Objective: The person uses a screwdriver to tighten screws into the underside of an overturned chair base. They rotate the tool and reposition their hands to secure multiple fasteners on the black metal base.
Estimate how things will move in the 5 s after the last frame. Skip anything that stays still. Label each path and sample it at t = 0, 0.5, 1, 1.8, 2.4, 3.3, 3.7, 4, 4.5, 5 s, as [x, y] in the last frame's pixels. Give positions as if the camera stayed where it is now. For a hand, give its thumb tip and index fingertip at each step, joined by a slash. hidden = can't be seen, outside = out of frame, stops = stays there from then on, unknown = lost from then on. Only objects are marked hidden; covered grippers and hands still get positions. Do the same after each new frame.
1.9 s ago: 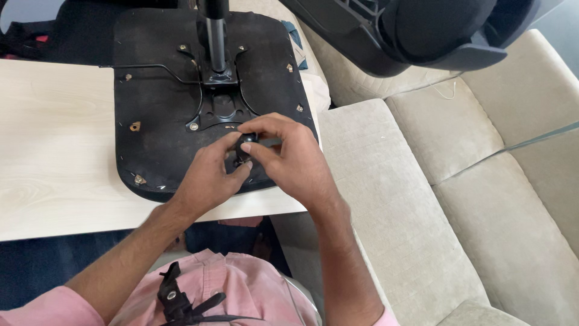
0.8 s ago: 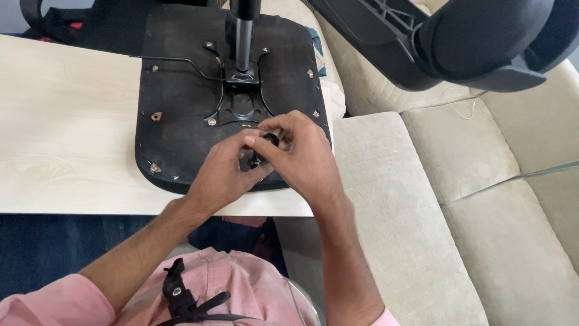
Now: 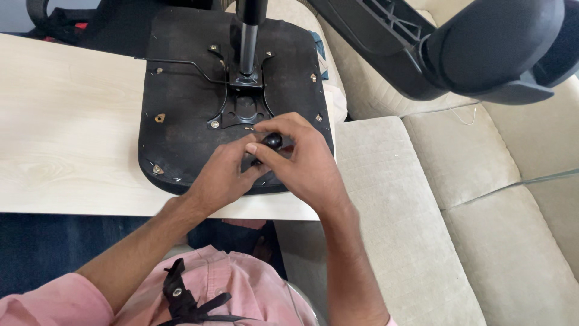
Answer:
right hand: [250, 148]/[255, 130] [262, 148]/[268, 131] [258, 144]/[273, 127] [255, 144]/[257, 129] [254, 151]/[267, 126] [271, 151]/[284, 149] [260, 149]/[273, 143] [259, 150]/[271, 146] [251, 141]/[249, 125] [263, 153]/[275, 144]

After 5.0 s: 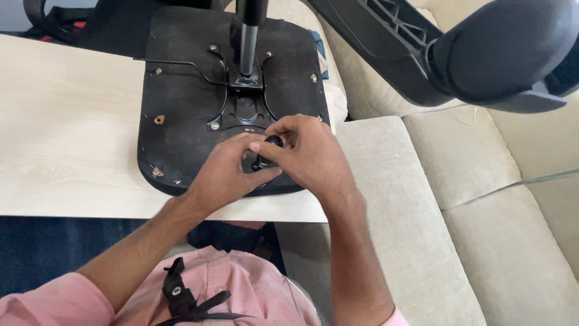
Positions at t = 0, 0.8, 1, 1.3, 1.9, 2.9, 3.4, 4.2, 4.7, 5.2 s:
left hand: [273, 173]/[267, 143] [271, 170]/[266, 154] [275, 173]/[268, 146] [276, 174]/[274, 139] [273, 171]/[272, 145] [279, 174]/[278, 148] [279, 179]/[275, 147] [276, 174]/[268, 141] [275, 170]/[272, 145] [275, 178]/[271, 148]
right hand: [265, 156]/[278, 146] [257, 148]/[262, 128] [266, 146]/[280, 137] [264, 153]/[273, 139] [254, 150]/[249, 131] [262, 147]/[259, 128] [266, 147]/[273, 140] [272, 141]/[280, 141] [260, 153]/[258, 137] [267, 148]/[280, 142]

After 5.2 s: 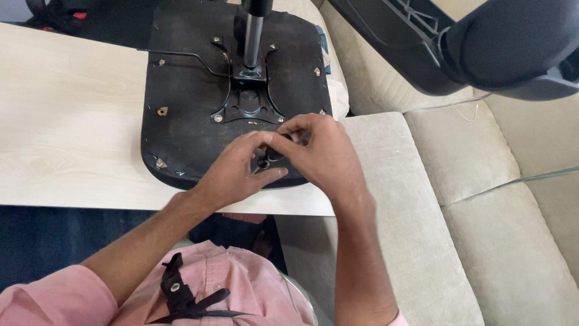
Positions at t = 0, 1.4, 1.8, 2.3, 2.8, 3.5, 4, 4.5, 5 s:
left hand: [280, 173]/[276, 143] [287, 169]/[276, 142] [286, 167]/[276, 142] [285, 165]/[281, 142] [292, 167]/[284, 138] [292, 169]/[281, 142] [291, 168]/[285, 144] [293, 167]/[286, 136] [285, 169]/[278, 140]
right hand: [273, 143]/[286, 137] [278, 144]/[286, 134] [275, 143]/[284, 128] [282, 143]/[273, 123] [285, 142]/[293, 136] [281, 138]/[287, 133] [280, 147]/[290, 134] [281, 148]/[275, 134] [282, 140]/[290, 137]

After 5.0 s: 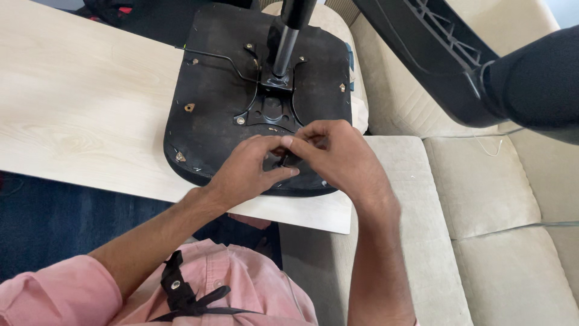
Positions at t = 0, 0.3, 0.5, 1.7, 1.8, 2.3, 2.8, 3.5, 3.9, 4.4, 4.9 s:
left hand: [293, 174]/[289, 146] [295, 179]/[291, 149] [292, 175]/[294, 148] [293, 176]/[283, 158] [294, 172]/[292, 153] [285, 174]/[285, 158] [287, 173]/[284, 164] [286, 172]/[288, 158] [286, 174]/[280, 166] [290, 171]/[289, 159] [291, 174]/[291, 162]
right hand: [293, 145]/[301, 144] [289, 147]/[301, 143] [280, 153]/[276, 134] [297, 140]/[301, 144] [281, 138]/[289, 129] [285, 152]/[287, 139] [277, 158]/[299, 141] [278, 160]/[290, 140] [271, 147]/[273, 128] [278, 152]/[276, 138] [281, 159]/[293, 146]

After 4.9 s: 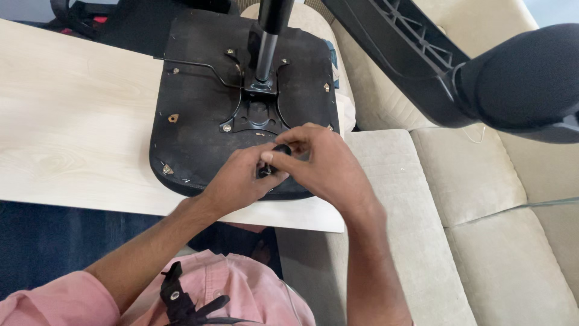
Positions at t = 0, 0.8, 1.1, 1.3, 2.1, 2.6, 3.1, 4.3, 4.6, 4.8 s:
black-handled screwdriver: [274, 157] [279, 159] [284, 159] [278, 160] [276, 159] [278, 154] [276, 155] [287, 146] [290, 157] [285, 155]
left hand: [283, 177]/[282, 165] [284, 176]/[284, 152] [277, 178]/[276, 157] [280, 178]/[279, 155] [279, 181]/[274, 161] [280, 174]/[281, 155] [278, 179]/[272, 153] [284, 170]/[280, 148] [284, 179]/[281, 157] [284, 176]/[285, 153]
right hand: [272, 163]/[283, 148] [270, 164]/[260, 147] [266, 164]/[270, 145] [277, 169]/[277, 153] [279, 158]/[292, 153] [257, 155]/[255, 136] [273, 161]/[287, 148] [271, 150]/[270, 127] [279, 156]/[287, 134] [283, 158]/[291, 145]

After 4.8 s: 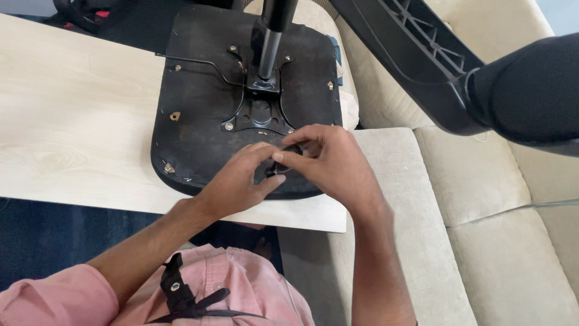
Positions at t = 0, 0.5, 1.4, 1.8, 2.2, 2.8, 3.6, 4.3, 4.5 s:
right hand: [282, 162]/[291, 148] [280, 157]/[294, 148] [286, 159]/[291, 147] [291, 160]/[303, 156] [286, 158]/[296, 152] [288, 160]/[297, 148] [287, 162]/[302, 154] [289, 156]/[302, 146] [281, 157]/[279, 133]

